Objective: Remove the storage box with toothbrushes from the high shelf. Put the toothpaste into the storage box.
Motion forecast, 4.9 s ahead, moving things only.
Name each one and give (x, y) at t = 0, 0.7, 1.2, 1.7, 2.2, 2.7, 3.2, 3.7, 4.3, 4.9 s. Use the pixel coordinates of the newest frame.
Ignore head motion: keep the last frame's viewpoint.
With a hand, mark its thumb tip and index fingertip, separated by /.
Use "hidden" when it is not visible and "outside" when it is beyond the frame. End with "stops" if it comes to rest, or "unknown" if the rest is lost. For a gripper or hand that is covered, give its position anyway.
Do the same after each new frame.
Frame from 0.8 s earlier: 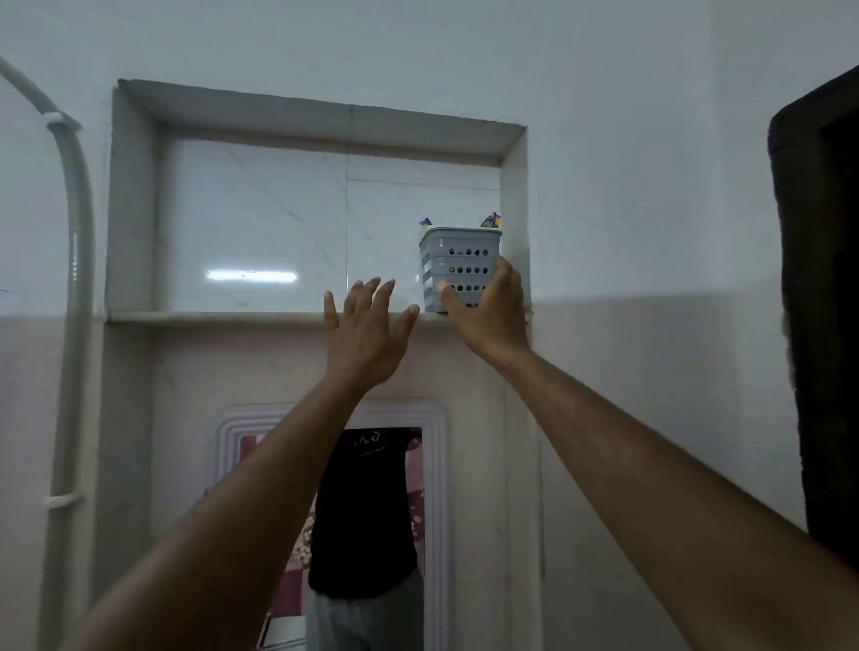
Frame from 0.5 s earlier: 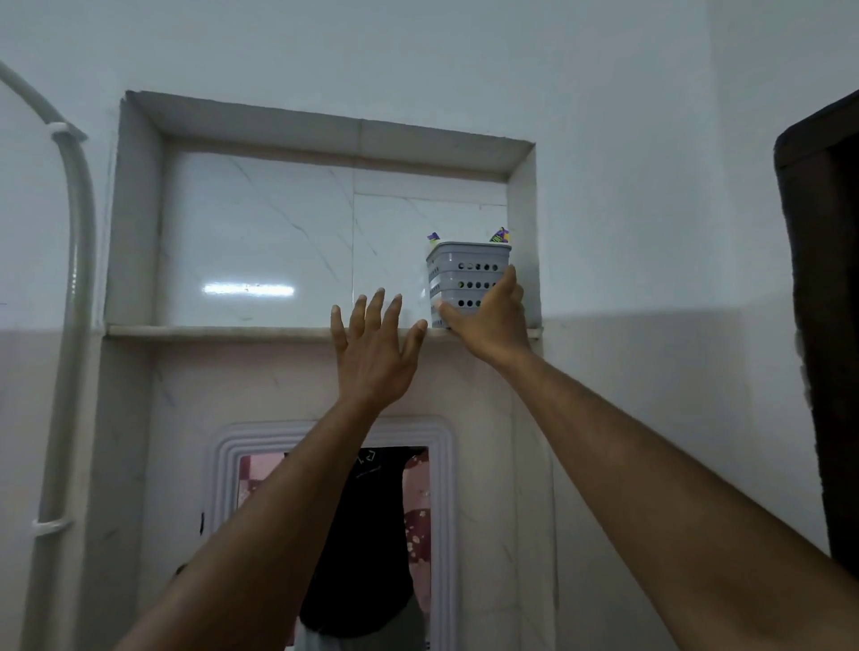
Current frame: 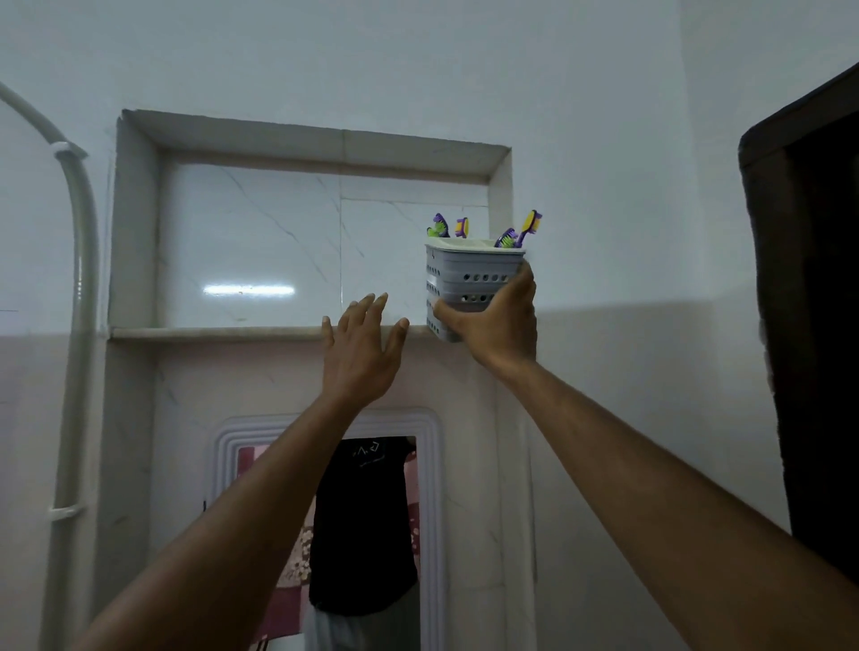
gray perforated storage box with toothbrushes: (472, 285) (539, 537) outside outside outside outside outside outside outside outside
left hand: (402, 321)/(381, 294) (449, 553)/(411, 512) outside outside outside outside outside outside outside outside
right hand: (434, 301)/(518, 260) (494, 580)/(587, 502) outside outside outside outside outside outside outside outside

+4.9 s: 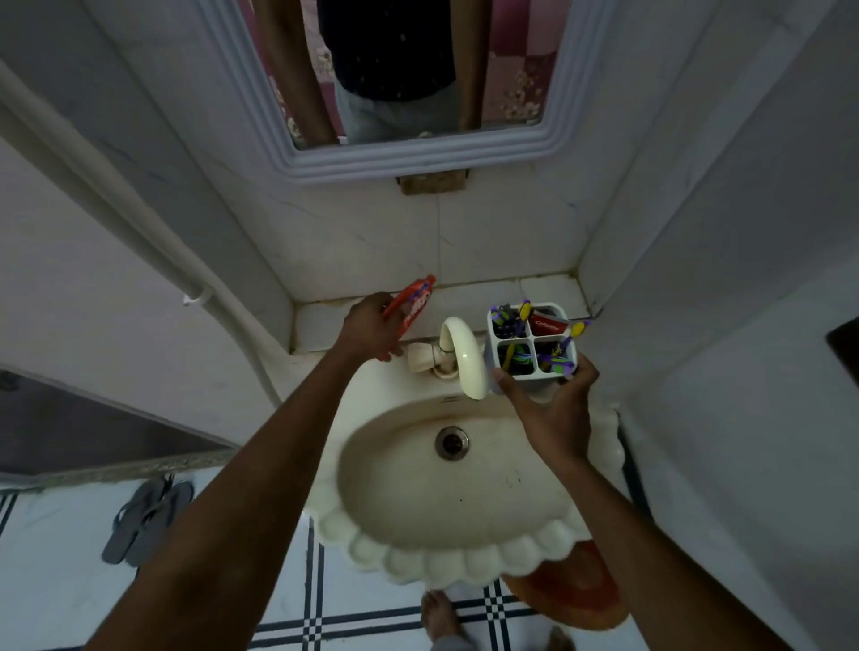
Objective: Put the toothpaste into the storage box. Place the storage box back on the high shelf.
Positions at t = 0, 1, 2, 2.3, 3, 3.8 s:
gray perforated storage box with toothbrushes: (532, 346) (547, 355) (644, 299) outside hidden hidden
red and blue toothpaste tube with white cap: (546, 323) (583, 341) (791, 238) hidden hidden hidden
orange-red toothpaste tube: (408, 302) (555, 373) (719, 270) hidden hidden hidden
left hand: (408, 307)/(401, 312) (513, 325)/(518, 325) (536, 271)/(492, 234) outside unknown
right hand: (497, 373)/(568, 352) (507, 381)/(581, 348) (591, 306)/(715, 242) outside unknown

